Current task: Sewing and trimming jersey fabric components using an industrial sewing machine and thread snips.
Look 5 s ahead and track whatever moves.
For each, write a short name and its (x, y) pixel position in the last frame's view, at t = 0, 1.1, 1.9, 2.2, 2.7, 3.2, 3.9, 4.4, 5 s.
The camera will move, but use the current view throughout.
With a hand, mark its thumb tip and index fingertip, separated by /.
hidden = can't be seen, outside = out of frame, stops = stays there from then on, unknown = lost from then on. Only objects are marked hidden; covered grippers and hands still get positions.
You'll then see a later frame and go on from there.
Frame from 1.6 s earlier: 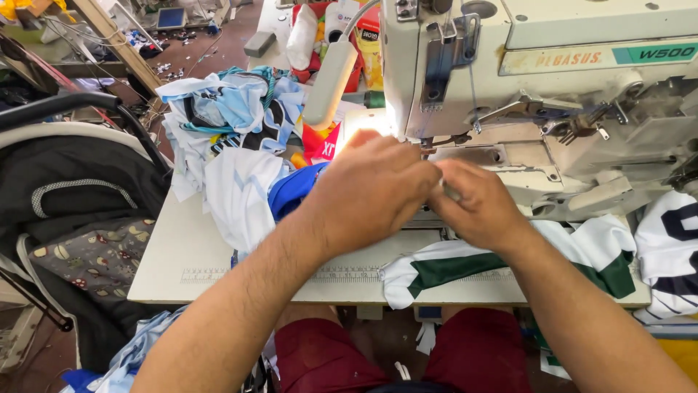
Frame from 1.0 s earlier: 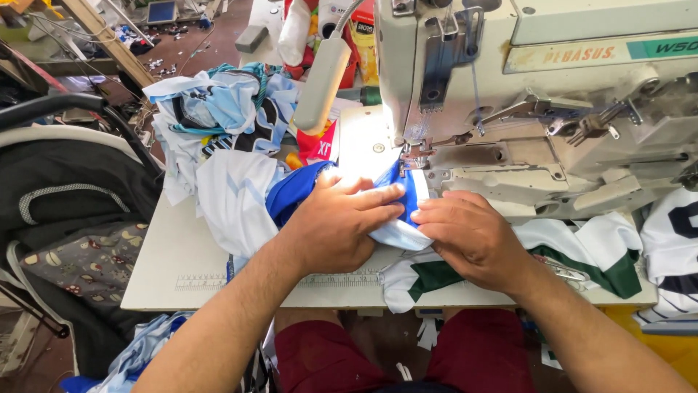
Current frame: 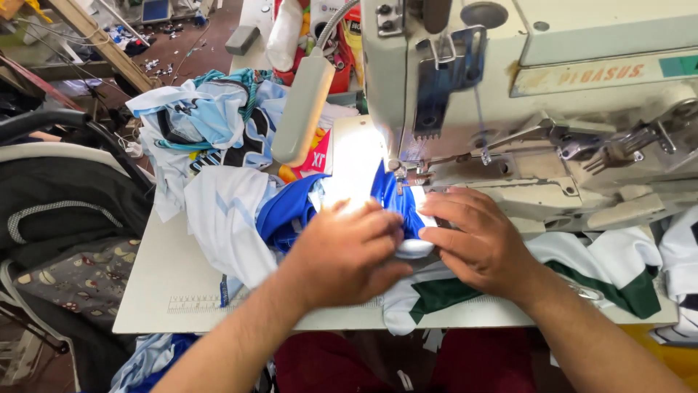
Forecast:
white and light blue jersey with royal blue trim: (275, 218) (288, 229) (283, 228) (284, 226) (284, 228) (275, 227) (269, 227) stops
metal thread snips with red grips: (587, 291) (566, 270) (444, 216) (456, 227) (459, 224) (491, 231) (469, 235) (448, 228) (435, 212)
left hand: (412, 269)/(398, 247) (412, 200)/(398, 215) (407, 202)/(410, 196) (394, 189)/(398, 181) (404, 218)/(403, 214) (374, 206)/(387, 198) (373, 199)/(352, 208) (368, 208)/(369, 208) (372, 199)/(370, 198)
right hand: (431, 244)/(420, 235) (572, 283)/(564, 274) (455, 234)/(460, 201) (447, 232)/(455, 200) (449, 227)/(455, 199) (491, 246)/(491, 207) (470, 250)/(471, 212) (444, 238)/(449, 202) (436, 221)/(438, 197)

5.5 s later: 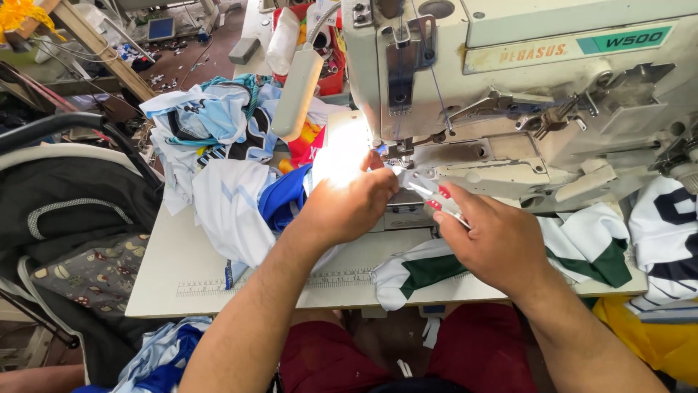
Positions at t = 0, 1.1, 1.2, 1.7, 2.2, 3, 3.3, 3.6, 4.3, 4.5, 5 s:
white and light blue jersey with royal blue trim: (275, 205) (272, 203) (276, 201) (274, 206) (278, 206) (283, 212) (273, 204) (271, 199) (269, 189) stops
metal thread snips with red grips: (441, 200) (467, 207) (488, 213) (494, 229) (531, 253) hidden hidden hidden hidden hidden hidden
left hand: (383, 189)/(395, 181) (368, 199)/(359, 205) (361, 251)/(366, 257) (371, 194)/(373, 204) (376, 188)/(367, 196) (406, 253)/(411, 251) (363, 216)/(376, 197) (364, 212)/(382, 191) (366, 206)/(381, 198) (356, 196)/(377, 183) (356, 186)/(380, 173)
right hand: (440, 215)/(446, 186) (466, 227)/(474, 196) (490, 230)/(497, 203) (495, 247)/(498, 218) (530, 266)/(539, 242) (453, 243)/(457, 205) (423, 216)/(416, 214) (430, 223)/(420, 217) (432, 216)/(417, 214) (436, 210)/(416, 205) (434, 206)/(417, 196)

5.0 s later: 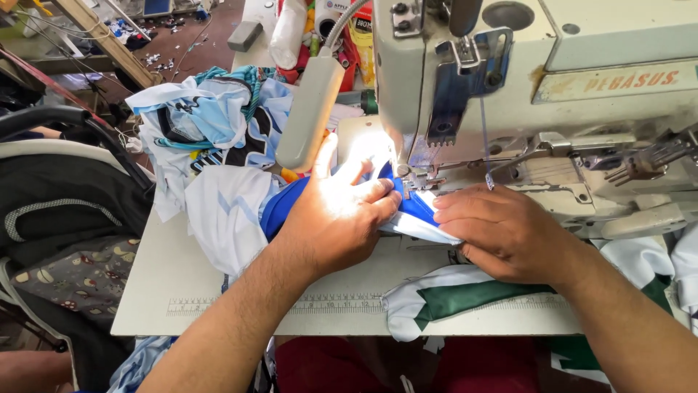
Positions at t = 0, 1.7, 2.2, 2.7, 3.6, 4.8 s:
white and light blue jersey with royal blue trim: (267, 214) (271, 223) (268, 215) (244, 212) (291, 253) (286, 253)
metal thread snips with red grips: hidden (575, 299) (575, 299) (575, 299) (500, 264) (377, 241)
left hand: (371, 212)/(398, 197) (369, 208)/(392, 188) (369, 215)/(394, 190) (343, 130)/(329, 117) (315, 204)/(308, 232) (319, 202)/(326, 205)

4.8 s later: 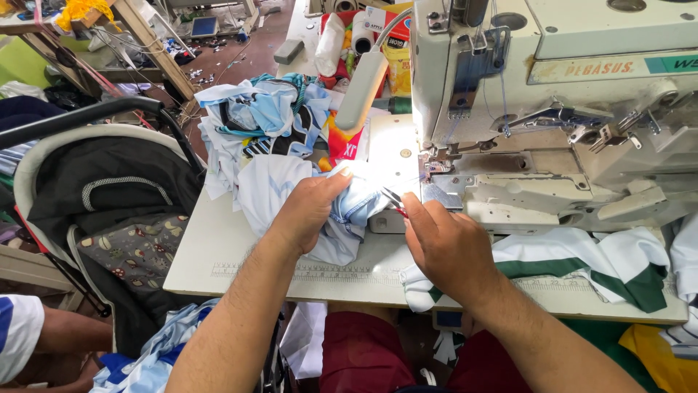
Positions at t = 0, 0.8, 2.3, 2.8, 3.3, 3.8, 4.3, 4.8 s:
white and light blue jersey with royal blue trim: (322, 218) (329, 217) (310, 221) (315, 222) (313, 221) (312, 219) (338, 237) (313, 215)
metal thread snips with red grips: (400, 206) (406, 209) (473, 268) (405, 291) (396, 292) (464, 269) hidden hidden
left hand: (355, 172)/(357, 181) (357, 188)/(360, 192) (325, 313)/(356, 317) (333, 330)/(356, 337) (334, 334)/(356, 332) (339, 329)/(365, 322) (366, 210)/(362, 219) (386, 270)/(401, 237)
right hand: (414, 222)/(404, 196) (418, 224)/(410, 202) (481, 283)/(472, 257) (428, 296)/(411, 286) (417, 302)/(396, 289) (459, 288)/(458, 251) (418, 271)/(402, 243) (417, 257)/(400, 241)

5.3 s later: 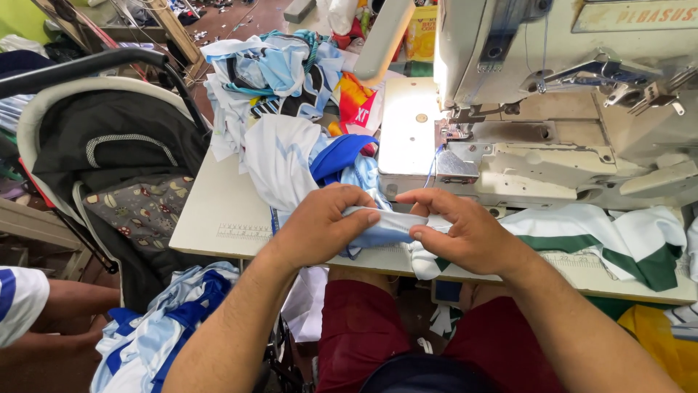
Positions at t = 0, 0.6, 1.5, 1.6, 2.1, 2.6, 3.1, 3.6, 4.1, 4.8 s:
white and light blue jersey with royal blue trim: (316, 172) (335, 189) (340, 193) (332, 185) (320, 176) (324, 181) (323, 180) (358, 205) stops
left hand: (378, 215)/(382, 213) (433, 259)/(444, 254) (468, 278)/(470, 264) (458, 260)/(457, 231) (411, 212)/(411, 203) (416, 159)/(417, 151) (414, 161)/(416, 152) (415, 143)/(415, 131) (418, 108)/(414, 106) (444, 149)/(438, 120)
right hand: (415, 233)/(402, 198) (445, 212)/(432, 201) (450, 229)/(445, 198) (437, 249)/(434, 209) (425, 254)/(418, 216) (438, 224)/(447, 187) (437, 224)/(442, 189) (459, 239)/(464, 215) (486, 248)/(497, 228) (483, 244)/(492, 225)

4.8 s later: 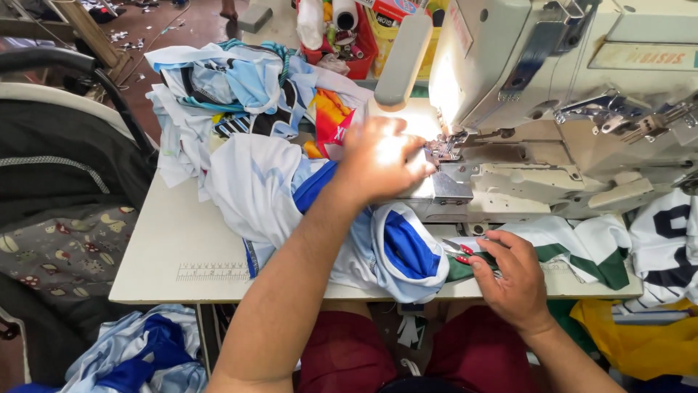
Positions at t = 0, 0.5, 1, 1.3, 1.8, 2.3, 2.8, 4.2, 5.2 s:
white and light blue jersey with royal blue trim: (300, 207) (300, 207) (301, 209) (307, 208) (307, 209) (299, 208) (364, 203) (327, 182) (322, 176)
left hand: (440, 170)/(426, 140) (393, 169)/(387, 154) (371, 202)/(374, 179) (381, 216)/(378, 194) (377, 225)/(376, 201) (384, 189)/(381, 186) (411, 127)/(403, 127) (439, 182)/(436, 171) (433, 179)/(433, 169)
right hand: (474, 260)/(480, 241) (466, 246)/(467, 223) (431, 263)/(425, 221) (436, 267)/(428, 225) (428, 271)/(422, 229) (427, 252)/(418, 243) (463, 213)/(448, 202) (464, 204)/(448, 189) (464, 205)/(455, 192)

